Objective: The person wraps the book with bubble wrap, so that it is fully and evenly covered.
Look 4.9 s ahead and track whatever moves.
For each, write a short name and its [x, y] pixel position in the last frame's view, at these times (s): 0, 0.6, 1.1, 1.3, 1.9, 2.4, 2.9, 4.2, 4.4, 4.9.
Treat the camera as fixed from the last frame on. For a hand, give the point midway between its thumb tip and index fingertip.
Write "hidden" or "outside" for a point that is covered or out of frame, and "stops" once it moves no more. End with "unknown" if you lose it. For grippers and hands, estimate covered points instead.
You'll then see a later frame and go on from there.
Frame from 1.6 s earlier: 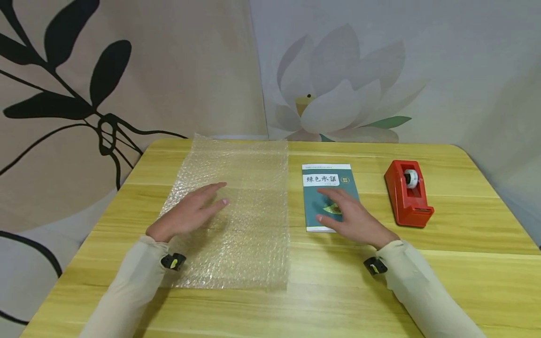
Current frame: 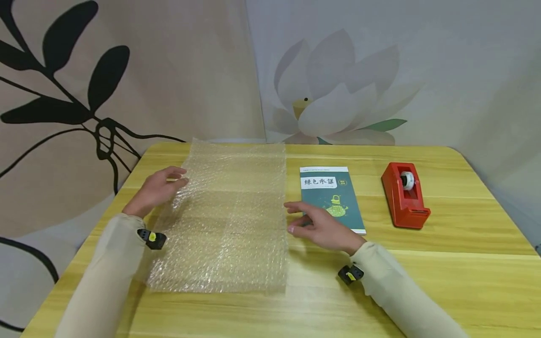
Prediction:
left hand: [182, 175] [180, 180] [174, 190] [167, 200] [164, 209] [161, 214] [161, 216] [188, 193] [198, 190] [218, 189]
right hand: [281, 216] [274, 227] [273, 226] [274, 224] [280, 219] [281, 215] [281, 213] [293, 203] [297, 201] [305, 198]

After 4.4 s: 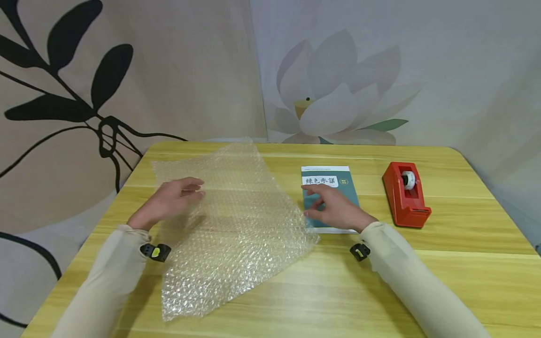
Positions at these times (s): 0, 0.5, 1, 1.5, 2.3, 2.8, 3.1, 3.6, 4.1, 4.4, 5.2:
left hand: [200, 188] [220, 187] [237, 186] [252, 184] [266, 183] [276, 181] [284, 180] [293, 181] [303, 183] [305, 186] [308, 184]
right hand: [298, 200] [306, 197] [316, 196] [323, 199] [330, 200] [335, 198] [339, 198] [341, 198] [344, 201] stops

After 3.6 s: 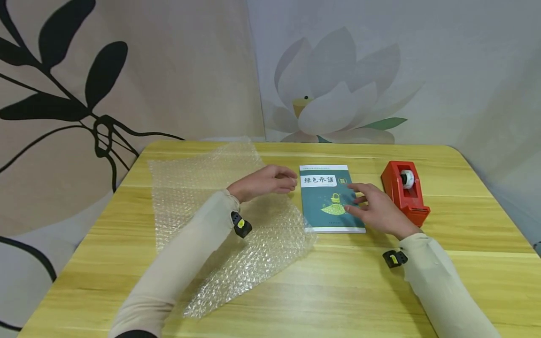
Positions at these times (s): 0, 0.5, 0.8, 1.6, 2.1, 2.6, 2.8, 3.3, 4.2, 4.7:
teal paperback book: [328, 197] [328, 197] [328, 197] [329, 198] [332, 193] [335, 191] [336, 190] [336, 183] [328, 182] [317, 184]
left hand: [291, 180] [301, 183] [304, 186] [306, 183] [309, 184] [313, 187] [314, 185] [315, 180] [301, 181] [290, 184]
right hand: [340, 197] [343, 200] [344, 203] [342, 204] [342, 204] [342, 203] [343, 202] [344, 197] [344, 189] [331, 190]

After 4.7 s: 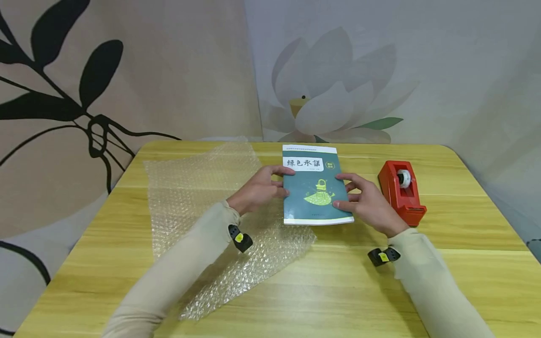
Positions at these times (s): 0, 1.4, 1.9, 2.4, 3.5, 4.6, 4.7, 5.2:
teal paperback book: [314, 184] [284, 188] [274, 191] [265, 190] [241, 191] [222, 193] stops
left hand: [287, 184] [256, 189] [246, 192] [236, 191] [215, 192] [198, 194] stops
right hand: [329, 190] [298, 193] [288, 195] [279, 194] [259, 204] [237, 207] [236, 207] [233, 208]

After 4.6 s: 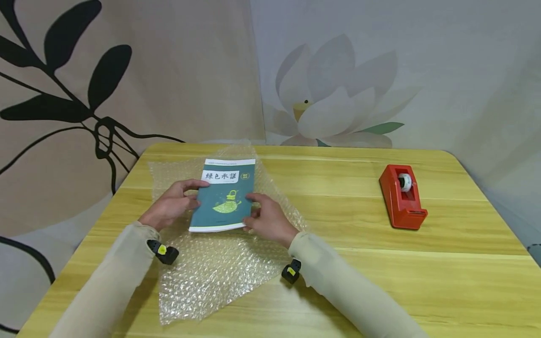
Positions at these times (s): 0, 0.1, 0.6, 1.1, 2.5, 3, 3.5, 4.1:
left hand: [201, 195] [200, 195] [197, 196] [197, 196] [196, 190] [194, 193] [191, 199] [190, 205]

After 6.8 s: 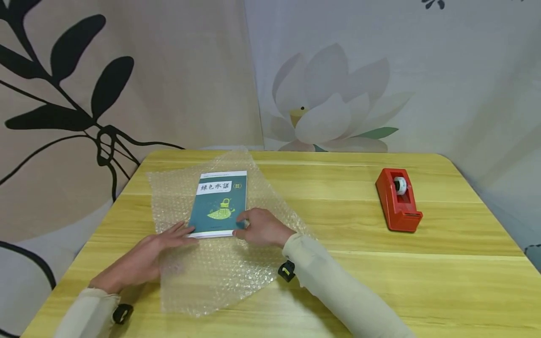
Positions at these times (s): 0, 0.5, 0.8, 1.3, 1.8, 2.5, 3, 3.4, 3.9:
clear bubble wrap sheet: [224, 226] [223, 224] [223, 218] [224, 207] stops
left hand: [186, 255] [184, 246] [185, 242] [192, 231] [193, 227] [192, 216] [192, 217] [192, 215] [199, 187]
right hand: [230, 228] [232, 228] [240, 225] [242, 217] [226, 232] [221, 246] [222, 238] stops

